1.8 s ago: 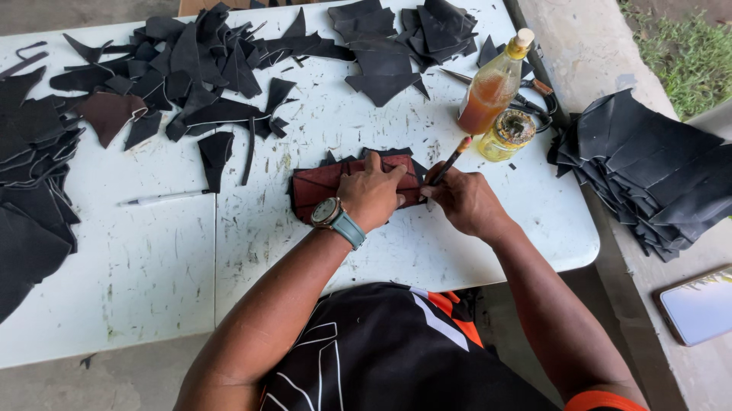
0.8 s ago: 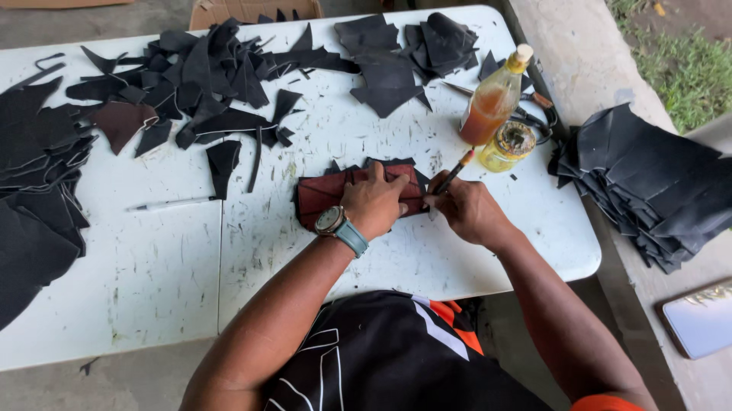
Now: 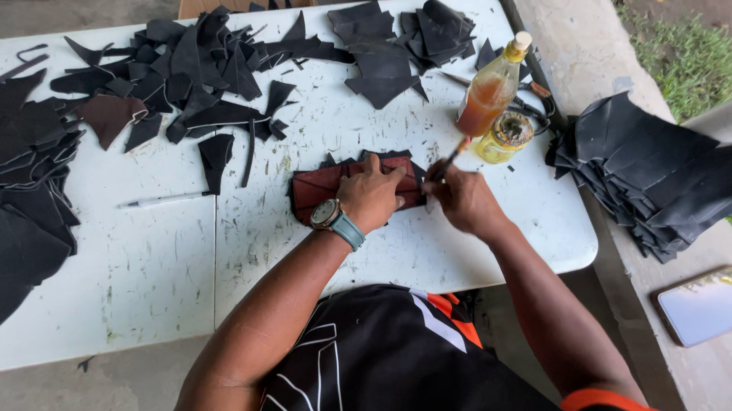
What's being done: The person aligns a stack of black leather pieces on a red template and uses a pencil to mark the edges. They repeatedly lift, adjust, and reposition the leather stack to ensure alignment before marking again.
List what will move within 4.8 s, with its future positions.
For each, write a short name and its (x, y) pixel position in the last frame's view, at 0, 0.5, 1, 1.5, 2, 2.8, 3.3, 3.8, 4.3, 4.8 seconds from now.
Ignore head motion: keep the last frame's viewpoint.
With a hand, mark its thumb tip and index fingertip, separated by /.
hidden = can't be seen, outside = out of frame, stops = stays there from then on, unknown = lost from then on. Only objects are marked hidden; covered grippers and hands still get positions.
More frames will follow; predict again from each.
dark pencil with orange end: (447, 164) (451, 171) (428, 199) (421, 195) (422, 207) (399, 200) (427, 189) (436, 188) (372, 206) (361, 209)
left hand: (402, 202)/(401, 172) (402, 200)/(403, 171) (372, 212)/(393, 185) (371, 210)/(391, 183) (338, 212)/(382, 185) (339, 207)/(380, 192) (334, 202)/(381, 192) (327, 207)/(379, 194) (323, 214)/(380, 194) (313, 213)/(380, 199)
right hand: (429, 186)/(433, 180) (429, 197)/(433, 192) (399, 218)/(399, 209) (403, 214)/(400, 208) (395, 215)/(396, 208) (375, 214)/(374, 209) (408, 204)/(408, 206) (414, 203)/(416, 200) (356, 218)/(362, 213) (345, 224)/(348, 216)

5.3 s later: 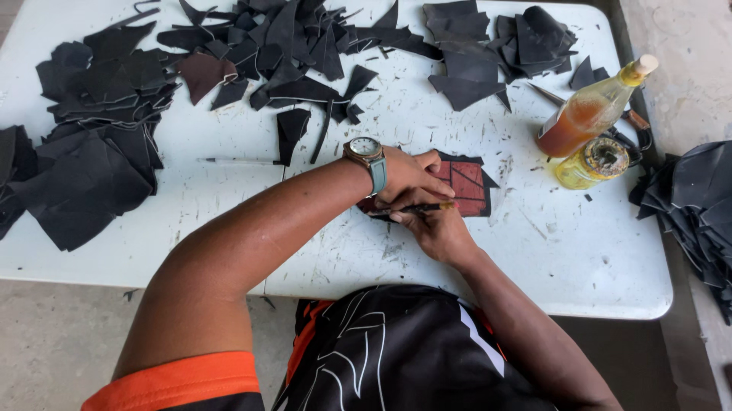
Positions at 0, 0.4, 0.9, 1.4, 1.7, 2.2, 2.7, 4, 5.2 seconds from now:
dark pencil with orange end: (415, 208) (416, 210) (432, 210) (457, 200) (512, 195) (449, 208) (488, 197) (368, 174) (375, 157)
left hand: (398, 205)/(451, 199) (394, 209)/(449, 200) (382, 205)/(431, 193) (372, 199)/(446, 197) (370, 194)/(448, 196) (370, 197)/(441, 197) (400, 201)/(442, 192) (441, 222)/(446, 187) (444, 218)/(450, 182)
right hand: (396, 217)/(399, 212) (399, 221)/(402, 213) (413, 215)/(417, 208) (444, 213)/(446, 209) (483, 209)/(484, 208) (426, 216)/(432, 211) (456, 196)/(453, 192) (362, 200)/(377, 193) (362, 192)/(380, 188)

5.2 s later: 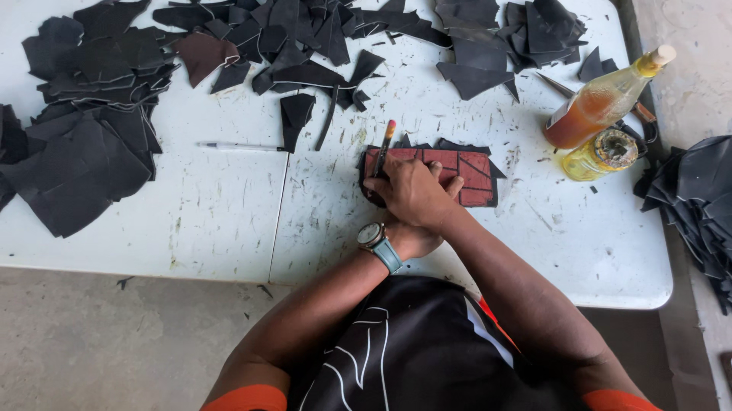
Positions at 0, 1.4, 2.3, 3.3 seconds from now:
dark pencil with orange end: (382, 152) (361, 130) (390, 113) (509, 116)
left hand: (450, 215)/(457, 178) (454, 222)/(445, 192) (457, 216)/(457, 189) (457, 207)/(460, 183)
right hand: (369, 187)/(387, 183) (358, 155)/(368, 147) (381, 142)/(384, 139) (480, 145)/(482, 144)

